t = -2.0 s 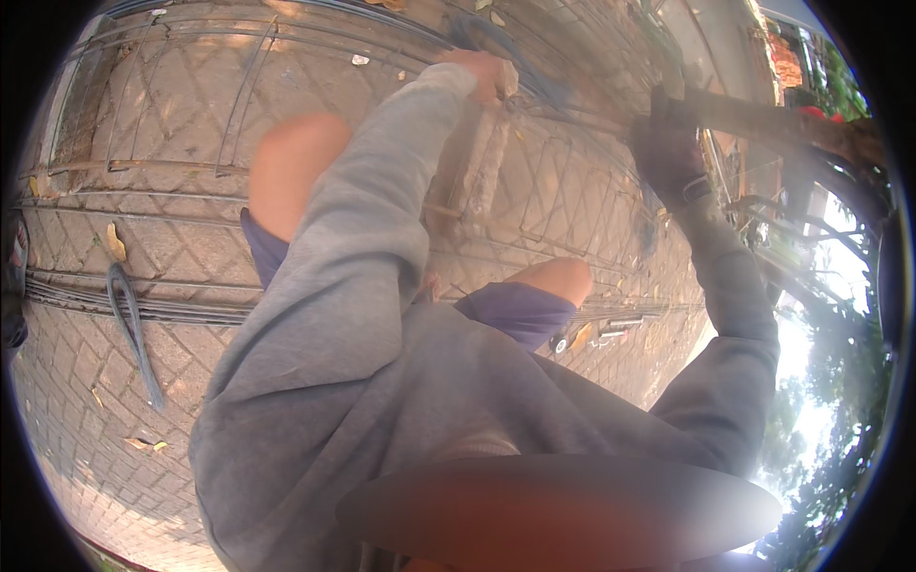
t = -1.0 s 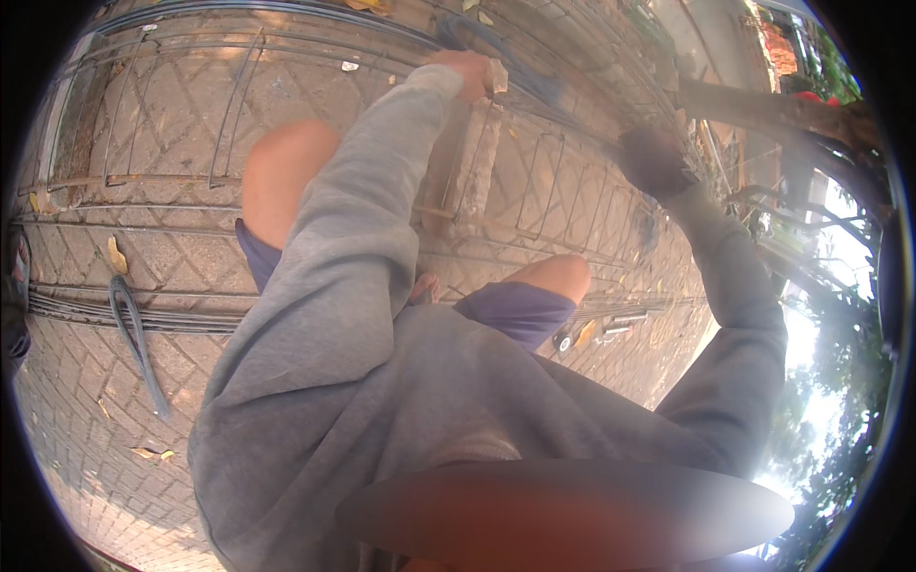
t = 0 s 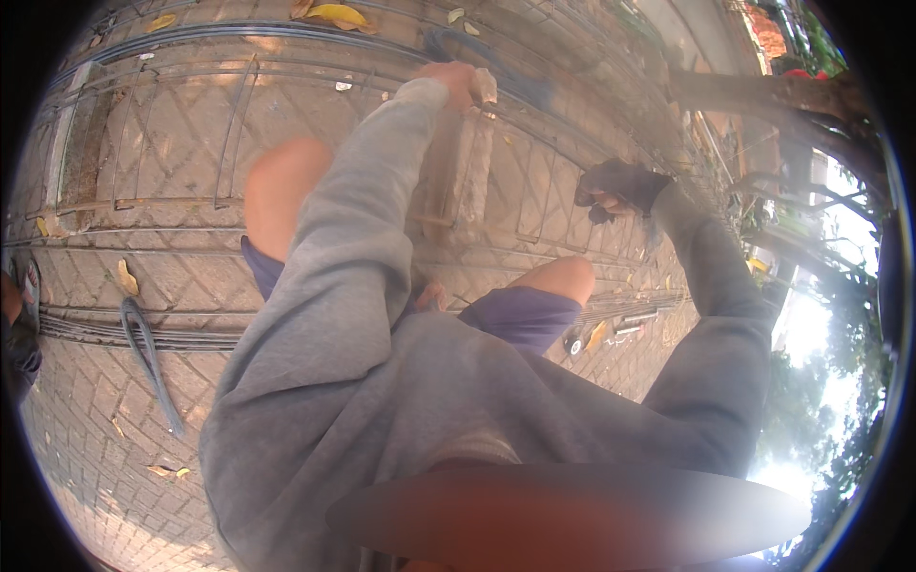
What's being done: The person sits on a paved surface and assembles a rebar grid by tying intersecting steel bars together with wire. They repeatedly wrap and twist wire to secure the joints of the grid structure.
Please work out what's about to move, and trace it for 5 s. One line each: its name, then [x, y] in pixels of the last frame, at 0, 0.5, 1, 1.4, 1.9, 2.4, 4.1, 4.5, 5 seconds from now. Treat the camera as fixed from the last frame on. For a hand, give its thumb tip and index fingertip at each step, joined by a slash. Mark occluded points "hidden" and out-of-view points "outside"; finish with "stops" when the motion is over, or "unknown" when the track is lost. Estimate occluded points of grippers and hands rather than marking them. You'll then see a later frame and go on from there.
long-handled steel pincers: [551, 147] [538, 205] [497, 169] [468, 167] [464, 150] hidden [458, 175] stops
short piece of tie wire: hidden hidden hidden hidden [485, 81] [568, 139] hidden hidden [576, 152]
left hand: [460, 103]/[469, 88] [545, 125]/[547, 123] [451, 28]/[454, 14] [462, 5]/outside [513, 78]/[516, 65] [540, 164]/[544, 157] [581, 151]/[566, 139] [564, 137]/[550, 126] [583, 145]/[578, 138]
right hand: [586, 190]/[581, 198] [562, 267]/[547, 272] [518, 245]/[497, 218] [467, 224]/[462, 193] [461, 175]/[476, 148] [572, 169]/[569, 159] [585, 169]/[584, 174] [572, 162]/[563, 159] [570, 164]/[565, 165]

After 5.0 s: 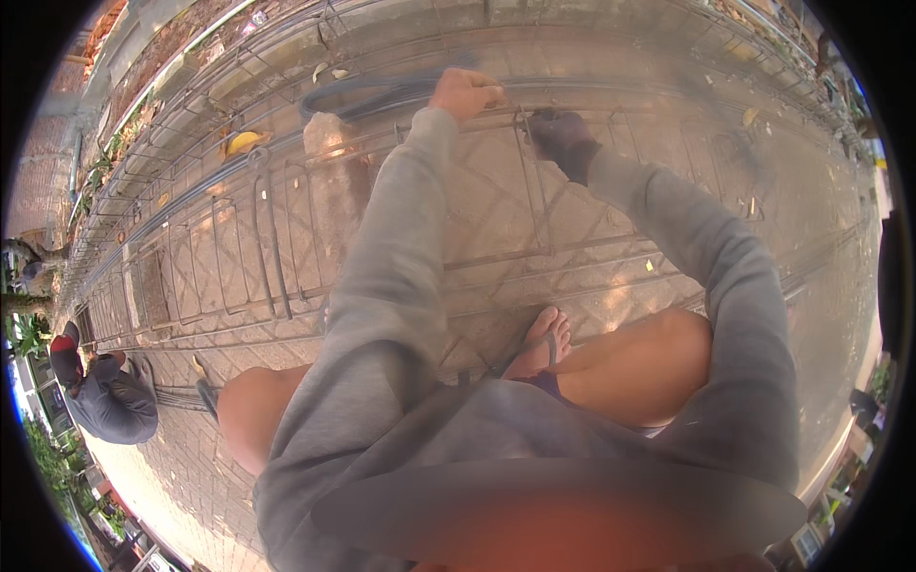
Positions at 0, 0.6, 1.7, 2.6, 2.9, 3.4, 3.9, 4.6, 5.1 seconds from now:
short piece of tie wire: [515, 106] [530, 97] [536, 106] [546, 89] [538, 90] [540, 95] [519, 101] [510, 84] [504, 80]
left hand: [500, 91]/[498, 88] [552, 96]/[545, 86] [535, 116]/[537, 117] [533, 98]/[529, 85] [521, 88]/[494, 67] [533, 110]/[520, 82] [531, 107]/[490, 34] [522, 101]/[496, 44] [518, 98]/[497, 43]
right hand: [524, 125]/[525, 130] [538, 104]/[530, 108] [549, 92]/[545, 100] [541, 92]/[546, 103] [541, 98]/[546, 105] [543, 104]/[543, 107] [526, 105]/[533, 106] [522, 103]/[512, 88] [514, 95]/[516, 97]

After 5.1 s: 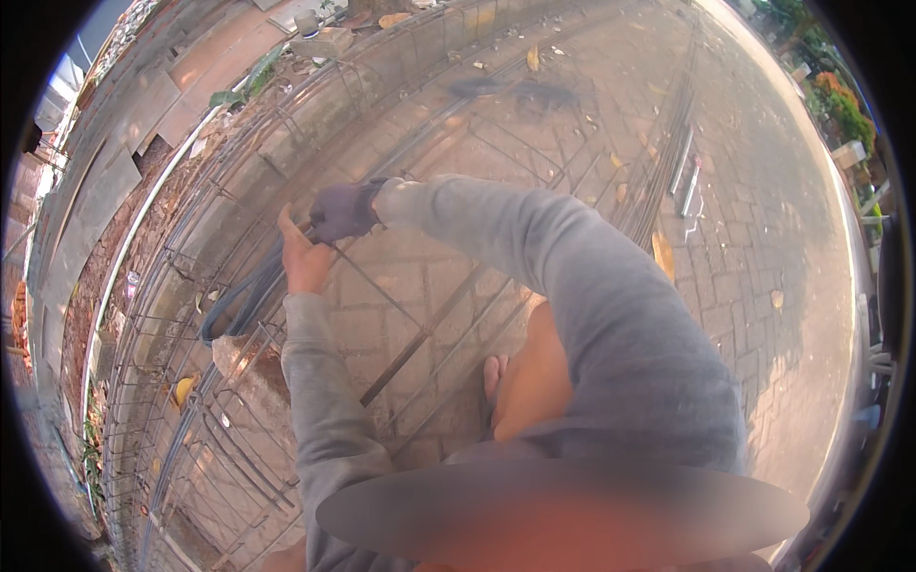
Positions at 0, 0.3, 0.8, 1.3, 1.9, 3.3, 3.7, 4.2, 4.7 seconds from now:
long-handled steel pincers: [236, 452] [236, 452] [236, 452] [245, 462] [226, 450] [272, 221] [351, 163] [318, 208] [323, 192]
left hand: [331, 235]/[288, 205] [326, 240]/[293, 205] [303, 258]/[251, 230] [252, 416]/[219, 428] [209, 428]/[199, 436] [285, 230]/[274, 206] [342, 246]/[339, 233] [350, 237]/[349, 225] [349, 235]/[349, 224]
right hand: [323, 238]/[330, 235] [326, 245]/[339, 239] [313, 192]/[333, 192] [270, 218]/[287, 214] [285, 319]/[295, 312] [309, 241]/[319, 240] [428, 121]/[380, 122] [353, 114]/[311, 137] [337, 97]/[331, 98]

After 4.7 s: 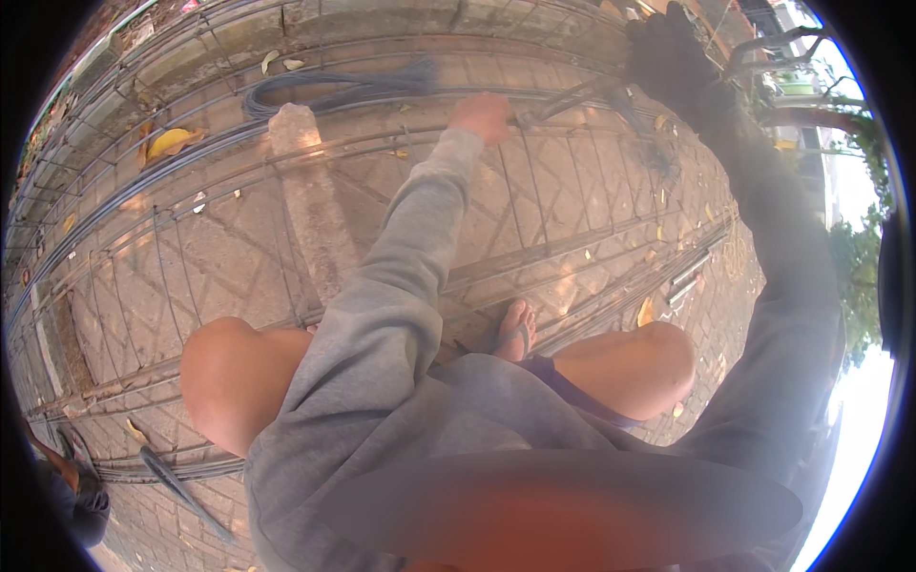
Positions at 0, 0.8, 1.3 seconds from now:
long-handled steel pincers: [575, 97] [584, 153] [633, 113]
left hand: [496, 125]/[497, 116] [502, 124]/[505, 117] [597, 137]/[599, 110]
right hand: [648, 68]/[639, 60] [642, 217]/[648, 184] [675, 114]/[676, 116]

